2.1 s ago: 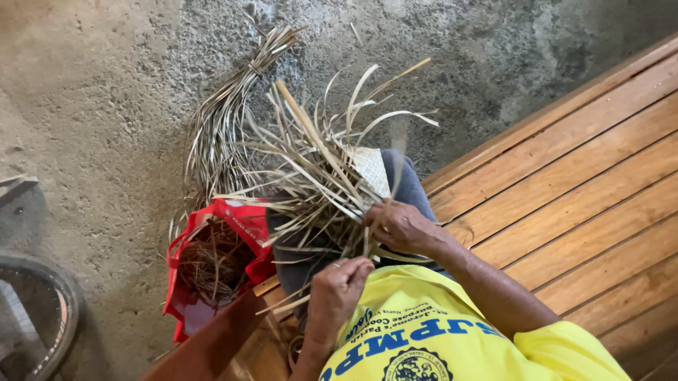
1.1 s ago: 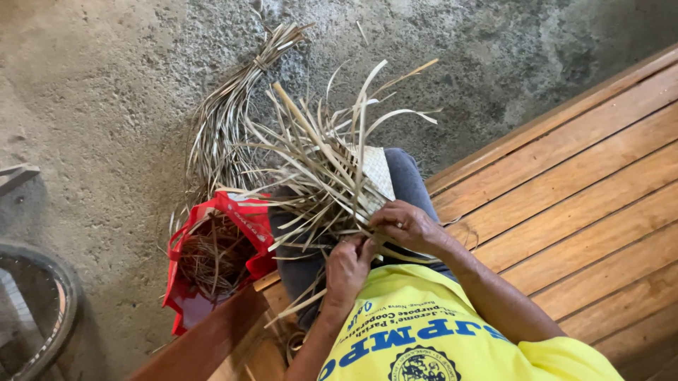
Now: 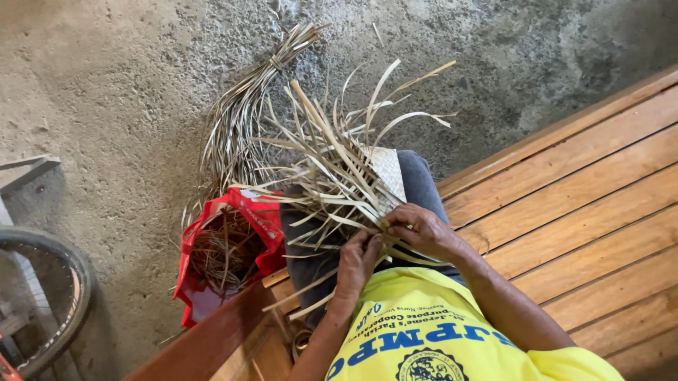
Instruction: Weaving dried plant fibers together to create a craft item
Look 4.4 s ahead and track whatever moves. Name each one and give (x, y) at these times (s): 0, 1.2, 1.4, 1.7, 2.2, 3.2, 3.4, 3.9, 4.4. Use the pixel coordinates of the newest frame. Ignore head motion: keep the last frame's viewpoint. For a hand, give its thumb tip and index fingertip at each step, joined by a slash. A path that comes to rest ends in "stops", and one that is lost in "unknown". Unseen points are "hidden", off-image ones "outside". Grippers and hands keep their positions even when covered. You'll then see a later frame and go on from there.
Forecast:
partly woven straw basket with loose strips: (355, 192) (367, 190) (365, 184) (367, 180) (366, 191) (369, 191) (369, 192) (366, 192) (362, 191)
left hand: (377, 239)/(379, 235) (384, 235)/(375, 244) (382, 233)/(375, 245) (376, 224)/(368, 231) (370, 245)/(371, 241) (372, 251)/(374, 247) (374, 250)/(374, 247) (376, 248)/(374, 248) (371, 244)/(370, 243)
right hand: (390, 232)/(389, 228) (376, 280)/(370, 281) (401, 222)/(393, 224) (393, 215)/(406, 178) (396, 237)/(417, 193) (392, 209)/(403, 164) (392, 209)/(403, 165) (395, 228)/(385, 218) (378, 240)/(369, 231)

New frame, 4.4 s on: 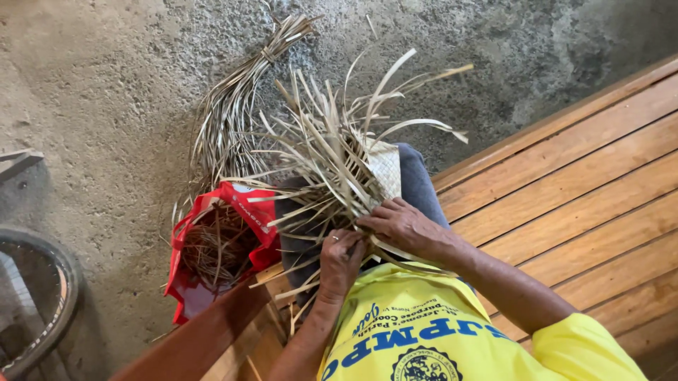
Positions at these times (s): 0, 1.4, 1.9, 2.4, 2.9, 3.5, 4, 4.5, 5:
left hand: (364, 240)/(364, 238) (362, 236)/(369, 231) (361, 235)/(369, 234) (365, 235)/(367, 229) (360, 230)/(365, 228) (359, 229)/(362, 232) (358, 225)/(358, 231) (374, 229)/(371, 235) (377, 230)/(371, 231)
right hand: (371, 235)/(362, 226) (384, 247)/(368, 238) (375, 235)/(359, 229) (362, 226)/(355, 222) (366, 226)/(361, 221) (372, 234)/(368, 232) (384, 260)/(378, 258) (423, 254)/(411, 253) (375, 237)/(379, 226)

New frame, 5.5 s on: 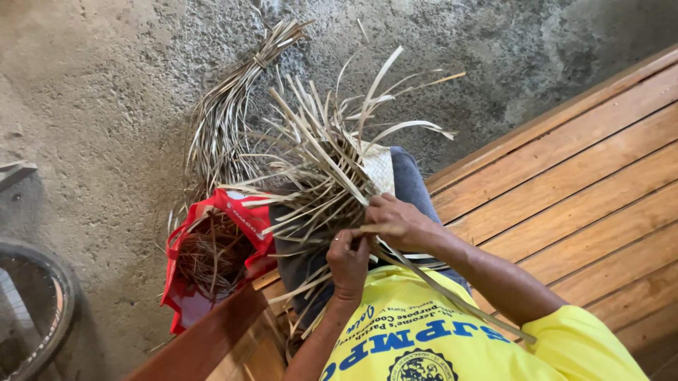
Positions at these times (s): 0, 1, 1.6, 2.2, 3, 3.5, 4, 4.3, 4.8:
left hand: (371, 233)/(365, 235) (361, 230)/(358, 232) (354, 241)/(354, 238) (351, 242)/(356, 238) (354, 239)/(353, 243) (348, 236)/(353, 240) (347, 230)/(352, 240) (353, 235)/(357, 237) (355, 235)/(357, 234)
right hand: (371, 232)/(376, 224) (366, 267)/(354, 264) (380, 241)/(372, 233) (361, 245)/(347, 242) (352, 231)/(355, 231) (349, 257)/(341, 248) (365, 234)/(364, 233) (366, 232)/(368, 235) (364, 228)/(357, 221)

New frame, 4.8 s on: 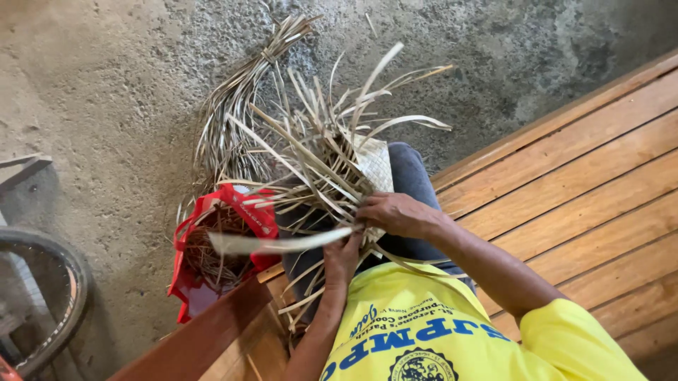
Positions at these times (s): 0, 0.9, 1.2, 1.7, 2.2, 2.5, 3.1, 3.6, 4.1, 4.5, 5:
left hand: (357, 230)/(360, 229) (352, 227)/(356, 229) (353, 222)/(357, 221) (355, 223)/(358, 221) (362, 219)/(361, 226) (355, 219)/(357, 213) (351, 218)/(356, 219) (371, 218)/(361, 212) (365, 215)/(353, 217) (366, 215)/(357, 221) (357, 224)/(354, 219)
right hand: (366, 223)/(359, 216) (353, 224)/(351, 225) (369, 233)/(355, 222) (358, 225)/(349, 212) (353, 206)/(355, 205) (361, 211)/(357, 206) (365, 223)/(361, 223) (391, 243)/(393, 248) (371, 217)/(367, 213) (386, 200)/(388, 188) (363, 221)/(356, 211)

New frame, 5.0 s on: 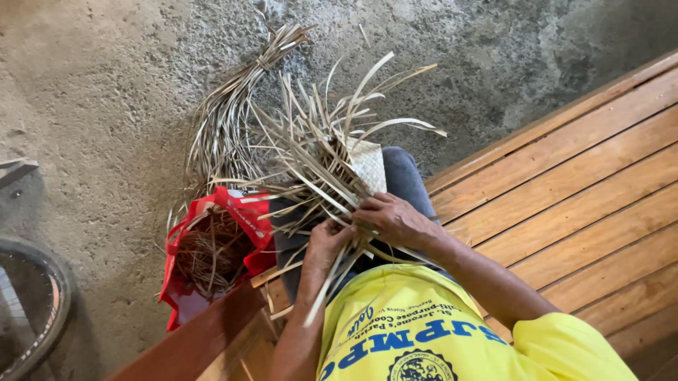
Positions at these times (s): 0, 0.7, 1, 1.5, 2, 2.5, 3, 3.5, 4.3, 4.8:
right hand: (360, 226)/(353, 215) (344, 231)/(345, 221) (346, 228)/(358, 225) (347, 226)/(358, 223) (361, 238)/(347, 230) (346, 224)/(349, 216) (351, 212)/(355, 210) (359, 222)/(356, 222) (344, 206)/(341, 205) (351, 208)/(355, 207)

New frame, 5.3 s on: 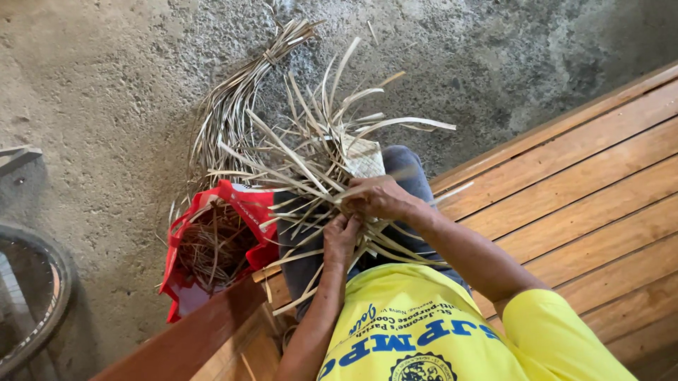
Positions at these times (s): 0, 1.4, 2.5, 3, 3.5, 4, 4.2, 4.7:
left hand: (362, 215)/(363, 217) (367, 216)/(356, 221) (360, 221)/(357, 221) (350, 233)/(352, 231) (355, 229)/(352, 219) (346, 229)/(348, 219) (350, 226)/(352, 222) (351, 224)/(355, 220)
right hand: (346, 207)/(345, 204) (369, 206)/(369, 199) (367, 223)/(348, 220) (368, 218)/(351, 213) (352, 214)/(342, 211) (353, 220)/(357, 221) (350, 217)/(351, 218) (367, 223)/(349, 226)

